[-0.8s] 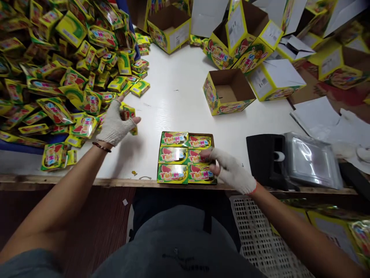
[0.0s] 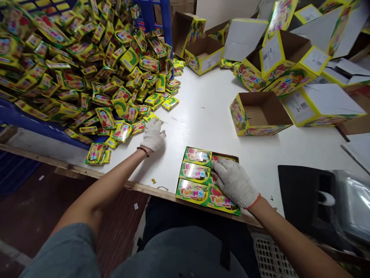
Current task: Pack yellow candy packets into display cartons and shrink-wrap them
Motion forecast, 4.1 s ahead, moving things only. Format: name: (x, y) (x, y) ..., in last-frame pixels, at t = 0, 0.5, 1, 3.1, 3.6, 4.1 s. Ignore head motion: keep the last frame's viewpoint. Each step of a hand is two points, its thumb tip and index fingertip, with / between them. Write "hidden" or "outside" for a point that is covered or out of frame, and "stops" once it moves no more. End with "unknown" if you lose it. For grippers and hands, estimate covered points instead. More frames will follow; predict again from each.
filled yellow display carton: (208, 181) (209, 176) (211, 176) (217, 162) (211, 159) (213, 174)
clear plastic cover: hidden hidden hidden outside outside (219, 160)
yellow candy packet: (220, 178) (225, 171) stops
yellow candy packet: (151, 118) (155, 116) (228, 154) stops
left hand: (165, 131)/(164, 125) (159, 118)/(158, 118) (212, 162)/(216, 147) (208, 189)/(240, 173) (212, 185)/(229, 173) (179, 152)/(183, 122)
right hand: (213, 170)/(212, 171) (231, 151)/(228, 147) (229, 148)/(223, 149) (348, 181)/(347, 187) (358, 181)/(367, 178) (267, 174)/(262, 177)

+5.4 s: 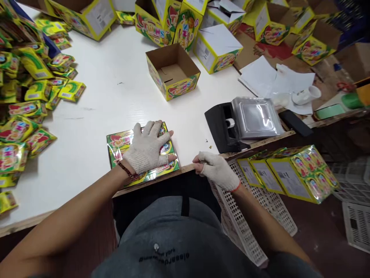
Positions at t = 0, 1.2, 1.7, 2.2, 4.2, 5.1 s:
filled yellow display carton: (143, 154) (139, 153) (144, 155) (144, 154) (147, 129) (153, 134)
clear plastic cover: (143, 153) (142, 152) (144, 153) (143, 153) (148, 127) (152, 132)
left hand: (175, 156)/(171, 134) (176, 158)/(172, 133) (173, 162)/(170, 134) (172, 149)/(171, 135) (153, 159)/(161, 153) (155, 164)/(160, 155)

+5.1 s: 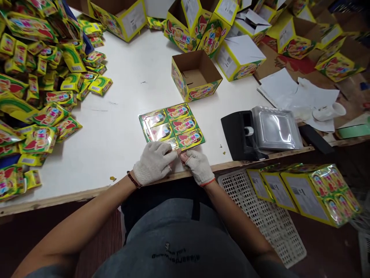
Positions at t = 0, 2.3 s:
filled yellow display carton: (172, 131) (180, 119)
clear plastic cover: (172, 129) (180, 117)
left hand: (172, 160)/(177, 153) (175, 147)/(186, 145)
right hand: (179, 154)/(183, 162) (266, 160)/(268, 170)

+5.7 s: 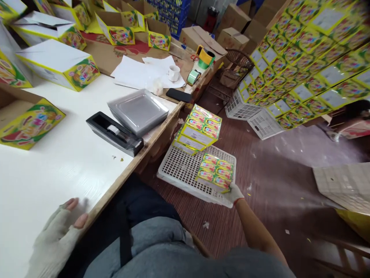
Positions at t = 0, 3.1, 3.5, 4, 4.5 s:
filled yellow display carton: (215, 173) hidden (221, 153) stops
clear plastic cover: (216, 171) hidden (225, 145) (225, 145) hidden
sealed yellow display carton: (202, 126) (194, 130) (194, 134) (193, 134) (187, 139)
left hand: (85, 215)/(83, 203) (181, 130)/(179, 128) (180, 131)/(180, 130) (178, 149)/(176, 144) (108, 203)/(117, 190)

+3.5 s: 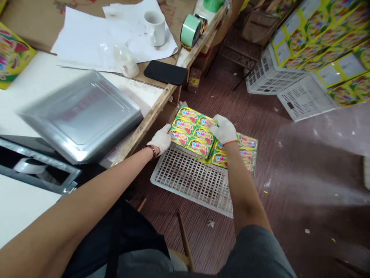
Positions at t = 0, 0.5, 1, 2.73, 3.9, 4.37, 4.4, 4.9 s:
sealed yellow display carton: (194, 133) (192, 133) (179, 150) hidden hidden hidden hidden hidden
left hand: (173, 132)/(173, 128) (168, 163)/(166, 152) outside/(60, 261) unknown
right hand: (208, 122)/(210, 123) (198, 151)/(198, 134) (184, 145)/(177, 128) unknown

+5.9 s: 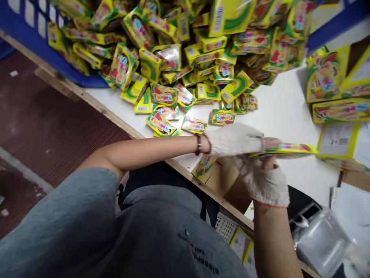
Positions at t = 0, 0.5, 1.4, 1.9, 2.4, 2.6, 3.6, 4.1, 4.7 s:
open yellow display carton: (220, 176) (220, 176) (256, 171) (253, 172) stops
yellow candy packet: (283, 149) (263, 162) (206, 170) (217, 171) stops
yellow candy packet: (194, 125) (194, 125) (194, 125) (216, 131) (210, 157) (209, 157) (260, 162) stops
yellow candy packet: (161, 125) (161, 125) (161, 125) (161, 125) (159, 125) (172, 124) (234, 126) (262, 126) (235, 144)
yellow candy packet: hidden hidden (173, 132) (173, 132) (173, 132) (182, 129) (214, 133) (220, 136) (217, 139)
right hand: (270, 152)/(251, 136) (254, 170)/(252, 171) (208, 168)/(200, 164) (238, 147)/(238, 134) (224, 160)/(217, 154) (217, 158)/(211, 157) (250, 134)/(226, 132) (280, 131)/(251, 134) (248, 153)/(240, 148)

